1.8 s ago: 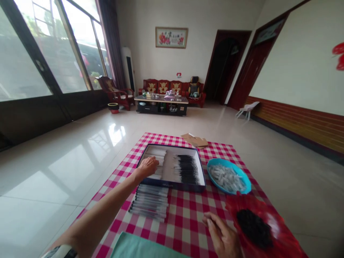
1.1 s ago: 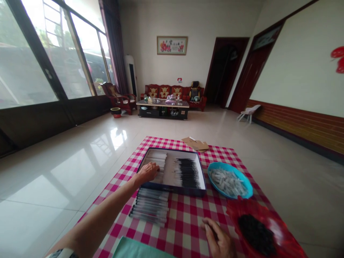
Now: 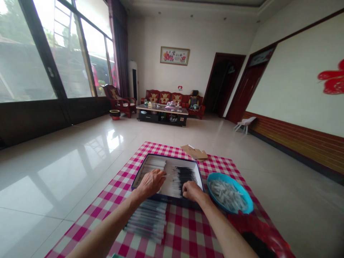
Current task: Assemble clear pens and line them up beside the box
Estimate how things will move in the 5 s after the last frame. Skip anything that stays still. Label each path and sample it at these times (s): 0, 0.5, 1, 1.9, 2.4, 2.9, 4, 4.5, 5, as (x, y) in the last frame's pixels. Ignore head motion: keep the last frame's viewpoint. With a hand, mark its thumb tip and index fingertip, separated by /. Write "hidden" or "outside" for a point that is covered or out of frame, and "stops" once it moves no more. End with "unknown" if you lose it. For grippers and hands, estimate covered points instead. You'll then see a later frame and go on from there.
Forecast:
clear pen barrel: (161, 175) (168, 181) (184, 214) (195, 226) (199, 228) (190, 234) (184, 236) stops
black ink refill: (184, 191) (184, 184) (209, 208) (215, 220) (208, 226) hidden hidden hidden hidden
left hand: (164, 178)/(166, 175) (169, 186)/(172, 184) (189, 216)/(195, 214) (197, 229)/(201, 233) (201, 230)/(202, 232) (199, 233)/(202, 230) (197, 232)/(200, 226) stops
right hand: (180, 192)/(181, 188) (186, 185)/(182, 186) (212, 206)/(222, 190) (218, 220)/(226, 210) (213, 230)/(208, 225) (207, 230)/(203, 226) (217, 228)/(212, 223) (256, 242)/(249, 238) (249, 240)/(244, 241)

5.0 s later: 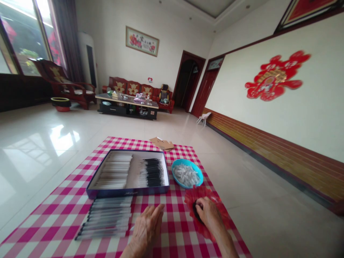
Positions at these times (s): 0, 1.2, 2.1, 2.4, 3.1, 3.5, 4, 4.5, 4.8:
clear pen barrel: (148, 221) (149, 220) (151, 221) (151, 221) (151, 220) (151, 218) (151, 212) stops
left hand: (160, 212)/(163, 206) (161, 215)/(165, 210) (162, 216)/(163, 221) (162, 217)/(163, 223) (163, 218)/(164, 224) (160, 217)/(163, 221) (161, 214)/(164, 213) stops
right hand: (199, 204)/(196, 206) (170, 209)/(167, 207) (170, 213)/(167, 212) (169, 214)/(166, 214) (168, 212)/(168, 218) (170, 213)/(167, 212) (170, 212)/(167, 209) (170, 212)/(167, 210) (170, 212)/(166, 214)

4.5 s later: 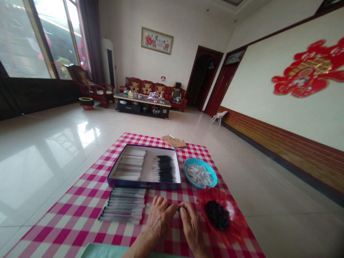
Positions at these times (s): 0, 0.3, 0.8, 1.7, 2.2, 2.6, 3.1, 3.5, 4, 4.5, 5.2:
clear pen barrel: (164, 207) (164, 207) (164, 208) (164, 209) (164, 208) (164, 208) (170, 200) (167, 198) stops
small black end plug: (179, 209) (179, 209) (178, 209) hidden hidden hidden hidden (176, 213) (173, 212) hidden hidden
left hand: (172, 210)/(176, 210) (173, 211)/(177, 211) (173, 211)/(177, 210) (172, 212)/(175, 215) (173, 212)/(175, 214) (173, 211)/(176, 214) (169, 204)/(171, 208) (168, 198)/(169, 196) (168, 198)/(168, 194) (168, 196)/(168, 191) (169, 198)/(169, 191)
right hand: (182, 209)/(179, 207) (181, 209)/(177, 210) (181, 211)/(178, 208) (182, 209)/(178, 212) (181, 208)/(176, 211) (180, 209)/(176, 212) (187, 206)/(182, 206) (179, 212)/(173, 213) (174, 216)/(170, 217) (175, 217)/(171, 222) (204, 180)/(200, 181)

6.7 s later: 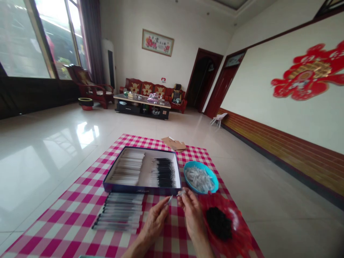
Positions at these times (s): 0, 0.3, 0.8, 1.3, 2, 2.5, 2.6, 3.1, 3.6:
clear pen barrel: (167, 204) (171, 206) (169, 208) (171, 212) (169, 211) (171, 215) (171, 214) (132, 205) (127, 201)
clear pen cap: (181, 193) (177, 196) (175, 201) (175, 204) (173, 204) (175, 207) (177, 209) (146, 204) (138, 201)
left hand: (170, 205)/(172, 198) (171, 208)/(174, 201) (172, 208)/(176, 209) (172, 209)/(172, 222) (169, 211)/(170, 223) (171, 212)/(174, 221) (171, 214)/(173, 221) (137, 206)/(141, 206) (128, 206)/(133, 205)
right hand: (184, 193)/(183, 189) (180, 195)/(180, 190) (177, 199)/(176, 195) (178, 201)/(175, 196) (175, 201)/(173, 196) (178, 205)/(176, 201) (180, 207)/(177, 201) (183, 209)/(177, 203) (181, 210)/(175, 205)

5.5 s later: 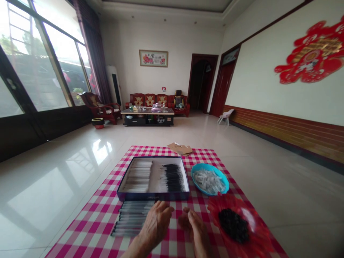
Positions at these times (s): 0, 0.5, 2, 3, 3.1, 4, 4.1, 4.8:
clear pen barrel: hidden hidden (142, 175) (146, 184) (147, 186) (163, 209) (170, 216) (177, 220)
black ink refill: hidden hidden hidden hidden hidden (182, 184) (190, 193) (199, 206)
left hand: (169, 211)/(174, 214) (140, 185)/(143, 185) (142, 177)/(143, 177) (147, 185)/(150, 183) (147, 188)/(150, 186) (168, 211)/(173, 199) (174, 216)/(180, 206) (181, 223)/(186, 218)

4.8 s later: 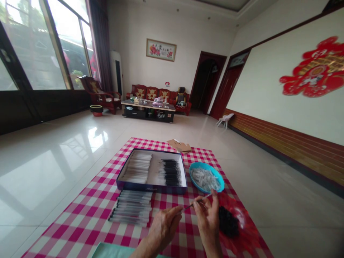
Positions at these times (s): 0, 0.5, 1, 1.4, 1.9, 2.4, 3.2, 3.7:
clear pen barrel: (175, 212) (180, 213) (168, 216) (165, 218) (165, 218) (167, 222) stops
black ink refill: (198, 201) (195, 206) (184, 207) hidden hidden hidden hidden hidden
left hand: (179, 215)/(183, 211) (183, 217)/(185, 219) (180, 212)/(182, 213) (176, 213)/(180, 207) (174, 213)/(181, 204) (177, 216)/(183, 208) stops
right hand: (198, 201)/(212, 189) (200, 206)/(203, 197) (186, 209)/(185, 208) (184, 212)/(180, 207) (196, 206)/(191, 198) (222, 219)/(216, 217) (217, 212)/(212, 211) (217, 209)/(217, 211)

